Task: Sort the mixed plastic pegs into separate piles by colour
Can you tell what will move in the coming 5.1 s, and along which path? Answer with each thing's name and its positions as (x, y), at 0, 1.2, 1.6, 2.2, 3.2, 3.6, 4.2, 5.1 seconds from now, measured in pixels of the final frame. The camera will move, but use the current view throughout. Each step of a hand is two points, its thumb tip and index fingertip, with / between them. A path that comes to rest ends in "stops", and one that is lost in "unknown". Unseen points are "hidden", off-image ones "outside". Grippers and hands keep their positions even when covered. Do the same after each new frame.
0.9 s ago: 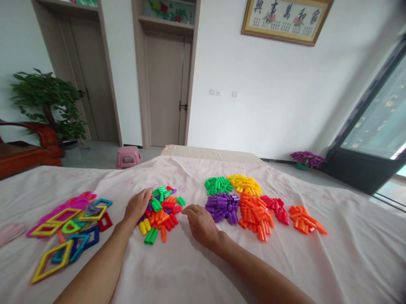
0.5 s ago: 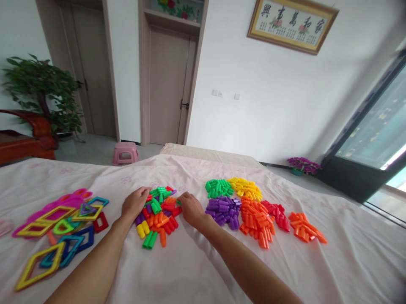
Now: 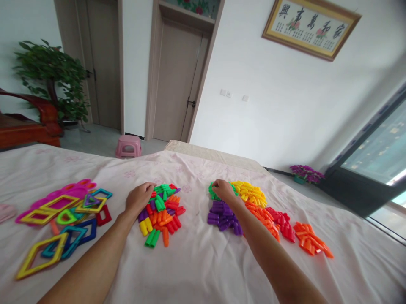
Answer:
green plastic peg: (159, 203) (163, 199) (203, 181) (212, 177) (206, 182) (211, 187) hidden hidden
green plastic peg: hidden hidden hidden hidden (170, 191) (170, 191) (172, 192) (210, 187)
right hand: (216, 189)/(213, 188) (169, 202)/(163, 194) (206, 185)/(202, 177) (212, 181)/(213, 173) (211, 184)/(208, 182) (221, 186)/(213, 182) (175, 193)/(172, 189) (216, 191)/(213, 189)

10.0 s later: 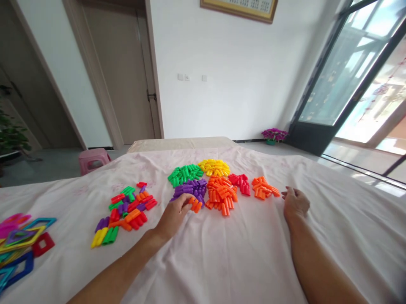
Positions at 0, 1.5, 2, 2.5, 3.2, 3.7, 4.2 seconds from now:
orange plastic peg: (133, 216) (131, 211) (150, 198) (172, 200) (194, 208) (272, 180) hidden
left hand: (192, 204)/(195, 199) (132, 213)/(135, 210) (153, 199)/(151, 192) (172, 201)/(170, 192) (185, 210)/(181, 192) unknown

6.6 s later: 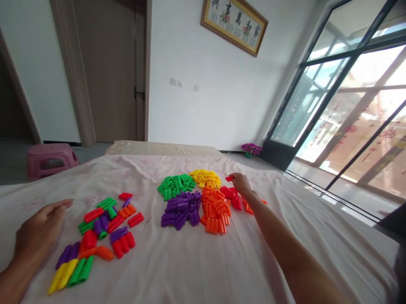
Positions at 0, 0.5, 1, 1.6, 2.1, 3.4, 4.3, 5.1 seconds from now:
red plastic peg: (230, 178) (231, 187) hidden hidden hidden hidden hidden hidden
red plastic peg: (136, 220) (136, 220) (136, 220) (130, 220) (163, 200) hidden hidden hidden
red plastic peg: (115, 223) (115, 223) (115, 223) (115, 223) (115, 223) (115, 223) (109, 220) (238, 179)
right hand: (234, 180)/(230, 177) (235, 189)/(230, 187) (194, 188)/(186, 185) (140, 224)/(135, 219) (159, 206)/(156, 201) (196, 174)/(194, 176) (108, 223)/(113, 220) (238, 179)/(238, 177)

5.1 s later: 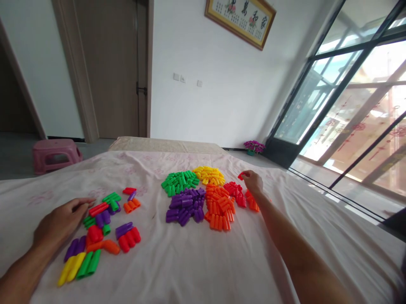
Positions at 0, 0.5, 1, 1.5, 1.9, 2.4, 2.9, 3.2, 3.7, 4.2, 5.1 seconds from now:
red triple plastic peg: (129, 239) (129, 239) (129, 239) (129, 236) (134, 242) (176, 207) (235, 181) (234, 186) hidden hidden hidden
left hand: (90, 202)/(91, 203) (89, 202)/(91, 203) (90, 202)/(93, 202) (91, 202)/(94, 201) (91, 203)/(93, 202) (92, 202)/(92, 202) (91, 202)/(92, 202) (92, 203)/(92, 203) (95, 199)/(103, 197) (108, 192)/(119, 189) (93, 203)/(99, 200)
right hand: (243, 176)/(242, 175) (239, 180)/(239, 183) (231, 169)/(228, 171) (122, 248)/(124, 231) (133, 253)/(126, 245) (173, 213)/(172, 202) (233, 182)/(236, 179) (234, 181)/(237, 179) (169, 211)/(165, 204) (130, 246)/(122, 235) (137, 238)/(128, 228)

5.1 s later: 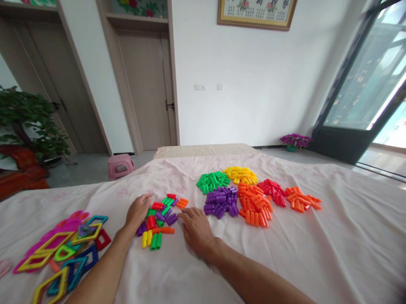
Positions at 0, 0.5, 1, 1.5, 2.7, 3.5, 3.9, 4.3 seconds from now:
purple plastic peg: (171, 219) (171, 219) (171, 219) (171, 219) (171, 219) (171, 224) (189, 215) (213, 205)
orange plastic peg: (182, 203) (181, 201) (179, 209) (246, 179) hidden hidden hidden hidden
left hand: (151, 198)/(154, 196) (149, 199)/(152, 198) (150, 200)/(153, 199) (151, 201)/(154, 200) (159, 202)/(164, 199) stops
right hand: (184, 225)/(177, 217) (182, 212)/(178, 204) (183, 210)/(181, 205) (246, 184)/(243, 176) (199, 208)/(192, 205) (171, 231)/(166, 221) (192, 210)/(189, 215) (217, 205)/(214, 208)

